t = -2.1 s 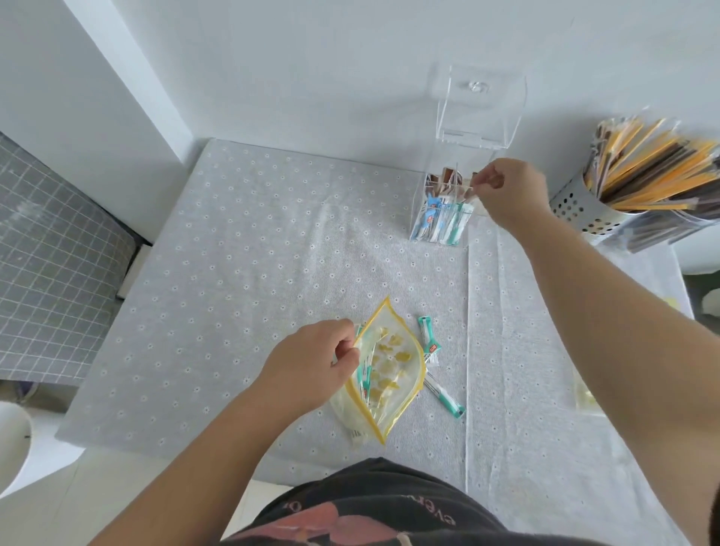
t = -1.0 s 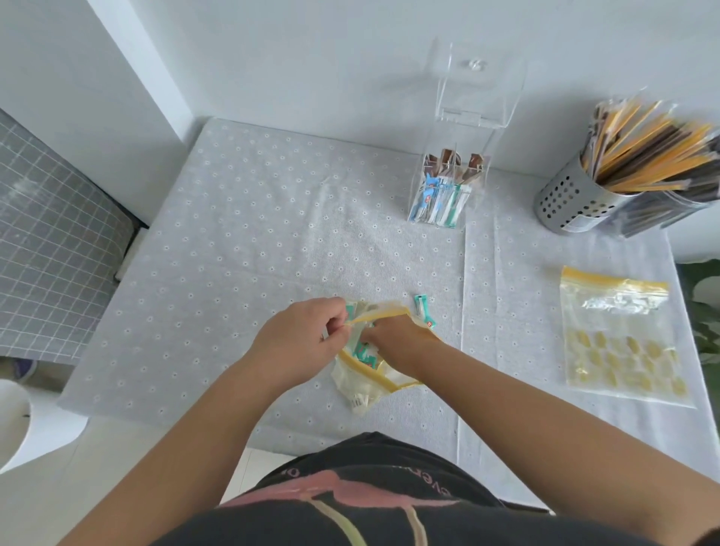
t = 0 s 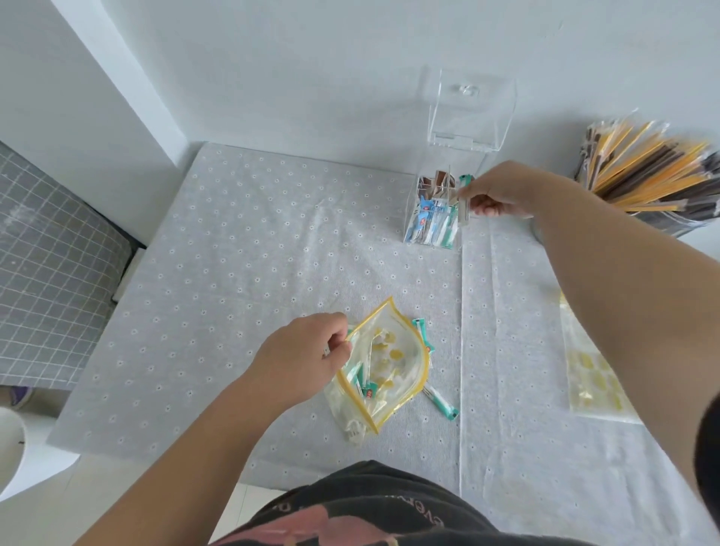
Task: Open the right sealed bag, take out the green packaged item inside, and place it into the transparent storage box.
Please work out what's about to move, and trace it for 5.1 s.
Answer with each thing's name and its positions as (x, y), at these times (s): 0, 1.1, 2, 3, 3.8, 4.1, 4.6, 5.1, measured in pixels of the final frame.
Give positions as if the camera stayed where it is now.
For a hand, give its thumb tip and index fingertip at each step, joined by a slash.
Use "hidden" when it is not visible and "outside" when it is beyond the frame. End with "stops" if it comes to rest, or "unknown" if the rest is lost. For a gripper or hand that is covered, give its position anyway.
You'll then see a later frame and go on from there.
zip bag with yellow cloud print: (378, 369) (373, 376) (370, 398) (383, 369) (380, 362) (385, 363) (377, 361) (382, 372)
green and white sachets: hidden hidden hidden (432, 323) (494, 181) (483, 190) (462, 215) hidden
left hand: (346, 338)/(332, 347) (350, 336)/(338, 345) (339, 365)/(323, 377) (343, 342)/(329, 353) (343, 345)/(327, 356) (353, 341)/(338, 351) (343, 342)/(328, 353) (352, 336)/(340, 349)
right hand: (461, 201)/(468, 206) (393, 336)/(368, 348) (373, 376)/(361, 378) (425, 334)/(416, 332) (486, 188)/(485, 202) (481, 191)/(499, 195) (469, 192)/(465, 190) (377, 355)/(344, 345)

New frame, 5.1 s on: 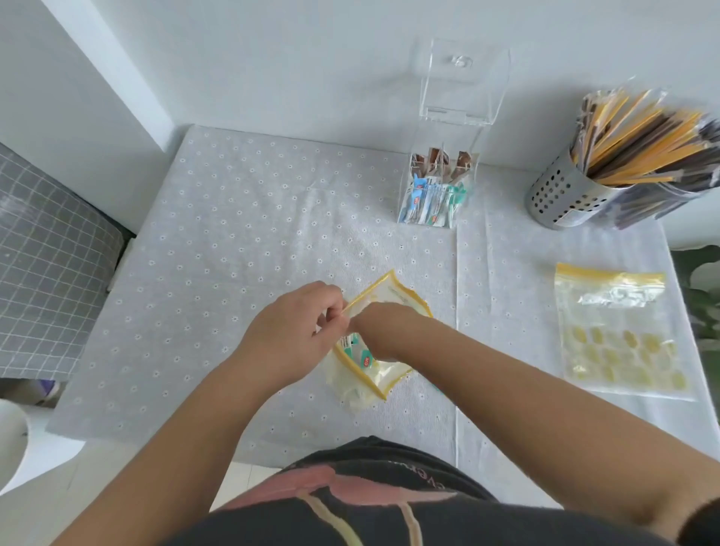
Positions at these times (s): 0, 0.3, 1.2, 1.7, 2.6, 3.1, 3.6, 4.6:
zip bag with yellow cloud print: (376, 349) (366, 361) (373, 338) (370, 339) (373, 335) (369, 332) (358, 326) (355, 345)
green and white sachet: hidden hidden (419, 251) (455, 170) (452, 181) (451, 206) hidden hidden
green and white sachet: hidden hidden (349, 322) (349, 322) (349, 322) (349, 322) (349, 322) (353, 306)
left hand: (345, 315)/(333, 327) (329, 337)/(313, 349) (335, 319)/(325, 331) (334, 322)/(320, 333) (340, 318)/(326, 329) (338, 314)/(322, 324) (328, 305)/(316, 316) (335, 308)/(320, 319)
right hand: (372, 334)/(339, 326) (365, 356)/(333, 355) (442, 240)/(432, 235) (469, 155)/(472, 160) (460, 180)/(467, 176) (454, 192)/(455, 191) (395, 250)/(382, 263) (352, 314)/(355, 313)

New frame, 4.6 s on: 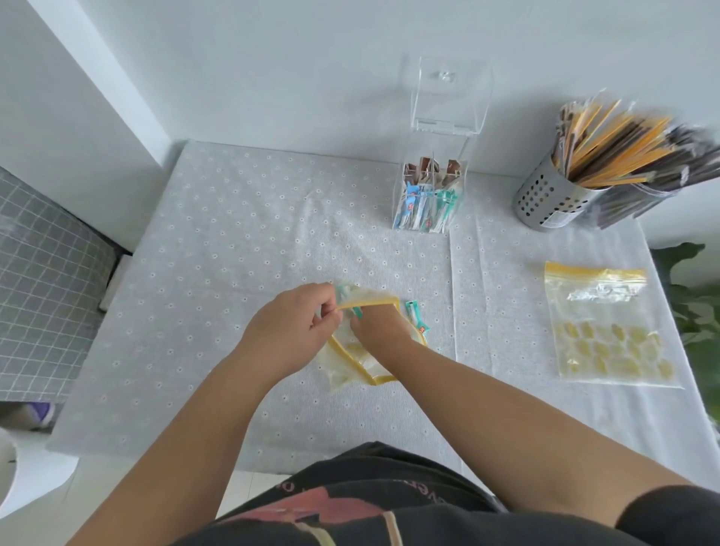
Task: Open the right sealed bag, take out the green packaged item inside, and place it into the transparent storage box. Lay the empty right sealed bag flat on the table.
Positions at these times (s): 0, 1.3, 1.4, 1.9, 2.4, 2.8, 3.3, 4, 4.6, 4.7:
zip bag with yellow cloud print: (360, 343) (376, 333) (374, 332) (373, 324) (371, 291) (399, 294) (423, 269) (505, 337) (604, 394) (600, 409)
green and white sachet: (353, 310) (443, 182) (440, 187) hidden hidden hidden hidden hidden hidden hidden
left hand: (339, 309)/(326, 320) (344, 314)/(327, 326) (342, 313)/(326, 325) (340, 304)/(326, 315) (339, 279)/(333, 292) (328, 264)/(333, 276) (357, 301)/(366, 300) (428, 273)/(435, 279) (506, 301)/(525, 317) (497, 307)/(516, 322)
right hand: (352, 318)/(355, 317) (453, 167)/(451, 178) (448, 175)/(442, 180) (446, 193)/(451, 196) (383, 341)/(372, 323) (423, 307)/(420, 321) (476, 312)/(459, 317) (581, 399)/(545, 386) (658, 353)/(647, 340) (640, 397)/(639, 346)

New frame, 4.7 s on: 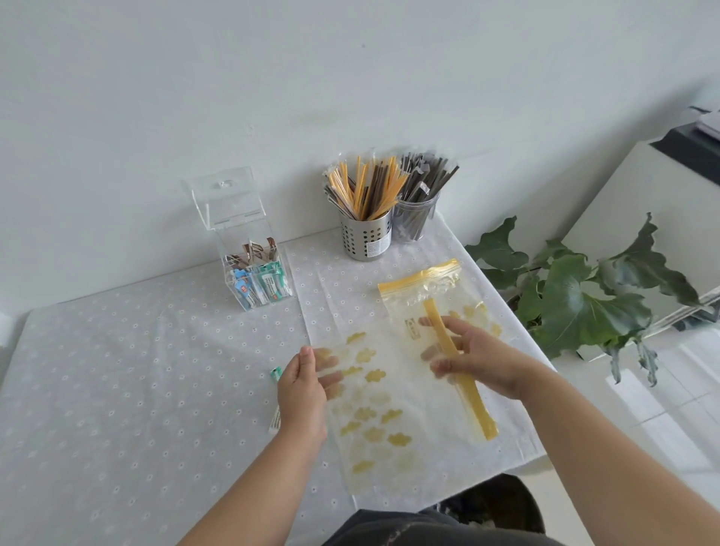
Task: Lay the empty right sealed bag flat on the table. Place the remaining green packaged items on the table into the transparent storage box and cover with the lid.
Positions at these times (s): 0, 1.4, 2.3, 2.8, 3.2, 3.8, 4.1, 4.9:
zip bag with yellow cloud print: (403, 396) (412, 364) stops
green and white stick sachet: (315, 430) (304, 427) (348, 424) (340, 419) (306, 272) (269, 247) (271, 250) hidden
green and white stick sachets: (277, 388) (281, 387) (291, 400) (284, 392) (250, 292) (257, 261) (257, 264) (264, 268)
left hand: (305, 348)/(327, 353) (293, 403)/(278, 399) (284, 410)/(293, 386) (283, 403)/(284, 391) (262, 290)/(253, 285) (263, 266)/(260, 258) (257, 262)/(258, 264) (267, 264)/(268, 257)
right hand: (430, 371)/(419, 329) (311, 430)/(317, 413) (359, 430)/(346, 422) (347, 415)/(348, 414) (309, 276)/(308, 270) (270, 243)/(269, 244) (264, 242)/(269, 244) (275, 249)/(272, 253)

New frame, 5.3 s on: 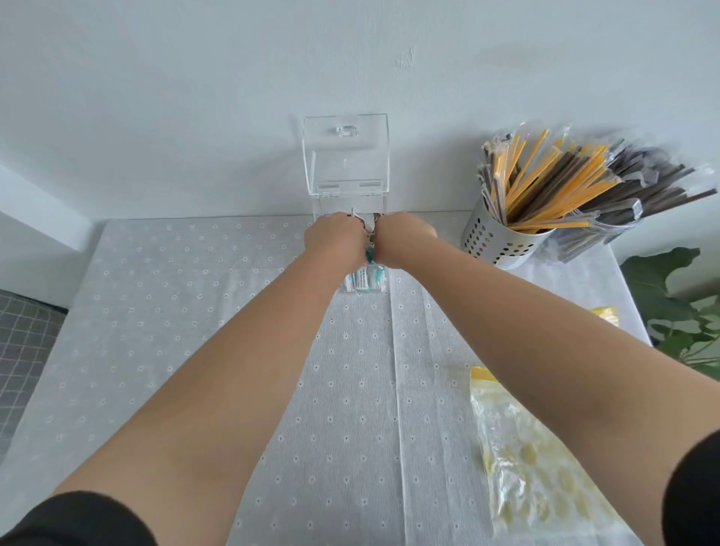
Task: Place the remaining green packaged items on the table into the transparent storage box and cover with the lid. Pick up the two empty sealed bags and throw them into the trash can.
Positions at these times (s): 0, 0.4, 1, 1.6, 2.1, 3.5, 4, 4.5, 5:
zip bag with yellow cloud print: (533, 462) (533, 462) (533, 462) (533, 462) (533, 462) (561, 464) (601, 419) (582, 432) (589, 499)
zip bag with yellow lemon print: (605, 316) (605, 316) (605, 316) (605, 316) (605, 316) (605, 316) (605, 316) (579, 390) (598, 467)
clear storage box with hinged lid: (358, 242) (358, 242) (353, 238) (351, 242) (372, 229) (375, 209) stops
left hand: (353, 253)/(352, 252) (345, 246)/(355, 239) (303, 128)/(305, 139) (321, 219)/(326, 235) (346, 208)/(341, 219) (501, 410)/(481, 391) (522, 347)/(519, 355) (527, 403)/(496, 347) (518, 441)/(525, 425)
right hand: (388, 249)/(387, 247) (378, 255)/(392, 254) (392, 137)/(392, 151) (388, 213)/(389, 219) (407, 210)/(412, 211) (590, 422)/(611, 392) (658, 376)/(652, 362) (623, 405)/(643, 371) (606, 500)/(599, 468)

